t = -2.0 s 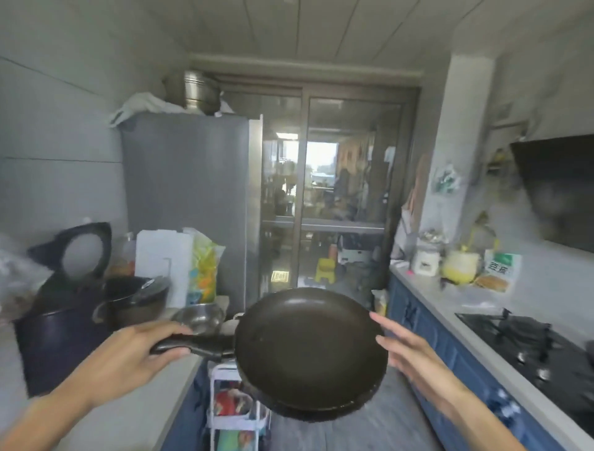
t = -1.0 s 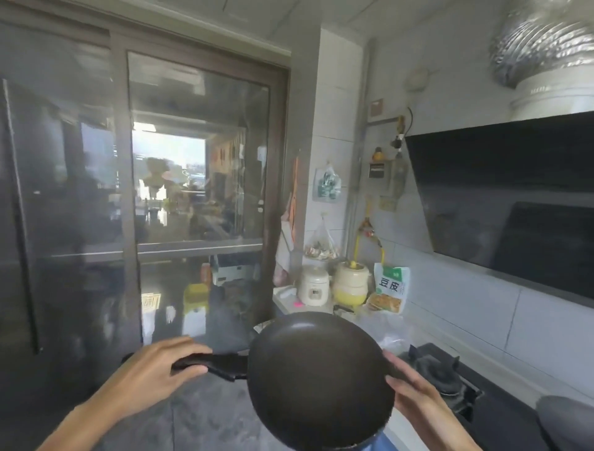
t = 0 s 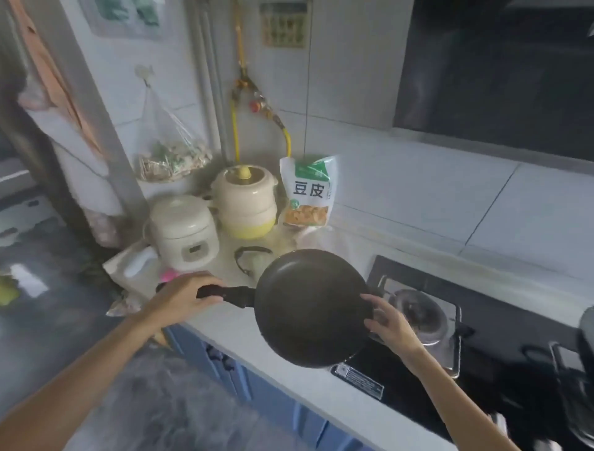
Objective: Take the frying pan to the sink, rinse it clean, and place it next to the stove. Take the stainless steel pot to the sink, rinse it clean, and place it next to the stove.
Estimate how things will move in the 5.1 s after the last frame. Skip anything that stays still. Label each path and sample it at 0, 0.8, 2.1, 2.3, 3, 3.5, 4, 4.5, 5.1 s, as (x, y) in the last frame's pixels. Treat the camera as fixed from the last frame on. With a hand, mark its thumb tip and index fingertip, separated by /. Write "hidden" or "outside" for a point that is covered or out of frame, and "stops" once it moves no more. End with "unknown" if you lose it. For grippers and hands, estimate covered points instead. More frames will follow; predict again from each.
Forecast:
black frying pan: (313, 308) (296, 331) (231, 378) (231, 378) (231, 378) hidden hidden hidden hidden
left hand: (219, 301)/(226, 289) (231, 316)/(238, 310) unknown
right hand: (367, 327)/(358, 302) (345, 363)/(344, 342) unknown

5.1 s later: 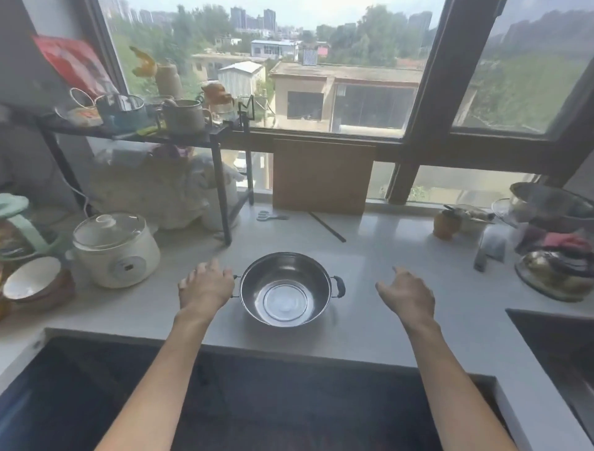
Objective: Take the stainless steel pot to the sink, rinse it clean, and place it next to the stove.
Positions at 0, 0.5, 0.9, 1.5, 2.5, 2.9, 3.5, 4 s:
two-handled stainless steel pot: (285, 289) (283, 289) (286, 290) (449, 298) outside (587, 418) (566, 419) (566, 421)
left hand: (224, 265)/(216, 267) (231, 281)/(235, 279) (237, 288)/(242, 281) (396, 258)/(402, 255) (571, 343)/outside (541, 358)/(552, 362) (581, 348)/(578, 348) outside
right hand: (385, 281)/(394, 271) (336, 286)/(332, 277) (338, 291)/(336, 285) (531, 348)/(536, 342) outside outside outside outside

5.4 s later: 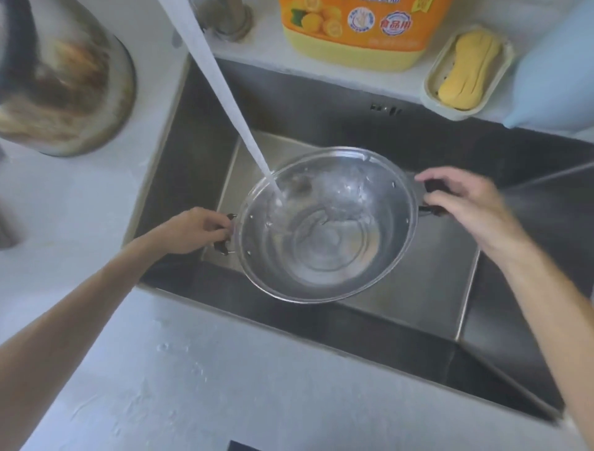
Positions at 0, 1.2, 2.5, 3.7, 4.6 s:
two-handled stainless steel pot: (325, 225) (325, 183) (293, 225) (348, 188) (307, 197)
left hand: (228, 235)/(235, 242) (226, 220)/(230, 223) (186, 203)/(201, 202) (227, 189)/(240, 192) (219, 225)/(219, 209)
right hand: (423, 198)/(410, 180) (437, 181)/(431, 167) (386, 216)/(376, 208) (455, 203)/(464, 204) (415, 167)/(402, 156)

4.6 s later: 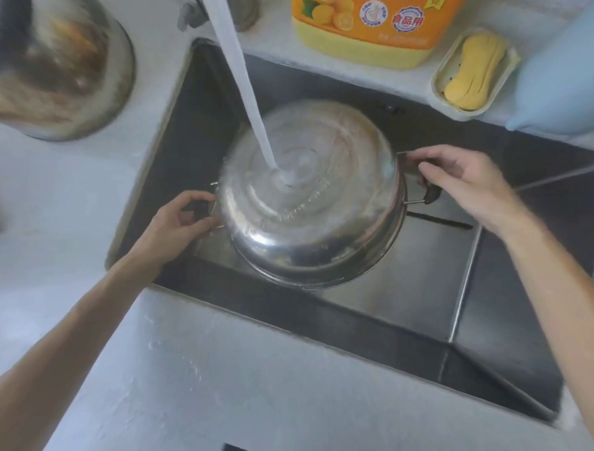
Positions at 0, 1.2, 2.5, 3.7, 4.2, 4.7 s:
two-handled stainless steel pot: (311, 192) (314, 174) (317, 216) stops
metal faucet with lever handle: (206, 12) (206, 12) (206, 12) outside (226, 2) outside
left hand: (219, 219)/(219, 202) (202, 203)/(196, 188) (228, 225)/(231, 214) (208, 48)/(217, 24) (185, 53)/(179, 53) (236, 48)/outside
right hand: (419, 166)/(408, 155) (431, 175)/(421, 168) (399, 219)/(402, 197) (390, 238)/(389, 223) (392, 236)/(392, 224) (392, 233)/(391, 222)

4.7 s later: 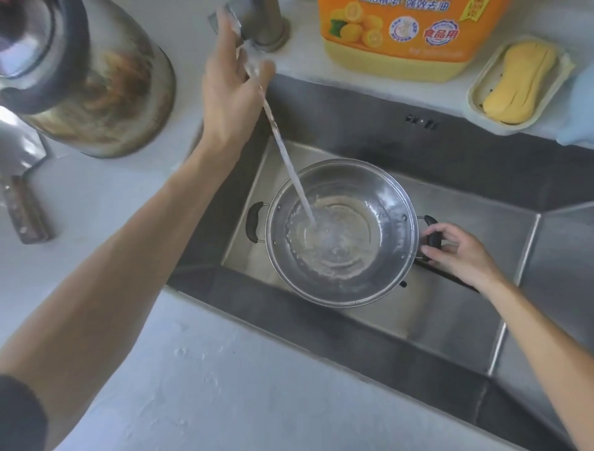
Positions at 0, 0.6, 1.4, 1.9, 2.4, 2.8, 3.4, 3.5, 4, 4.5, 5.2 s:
two-handled stainless steel pot: (342, 232) (339, 232) (394, 169) (576, 196) hidden hidden hidden hidden hidden hidden hidden
left hand: (265, 71)/(246, 15) (249, 230)/(261, 220) (185, 201)/(202, 197) (168, 203)/(197, 149) unknown
right hand: (423, 252)/(422, 239) (421, 255)/(417, 233) outside unknown

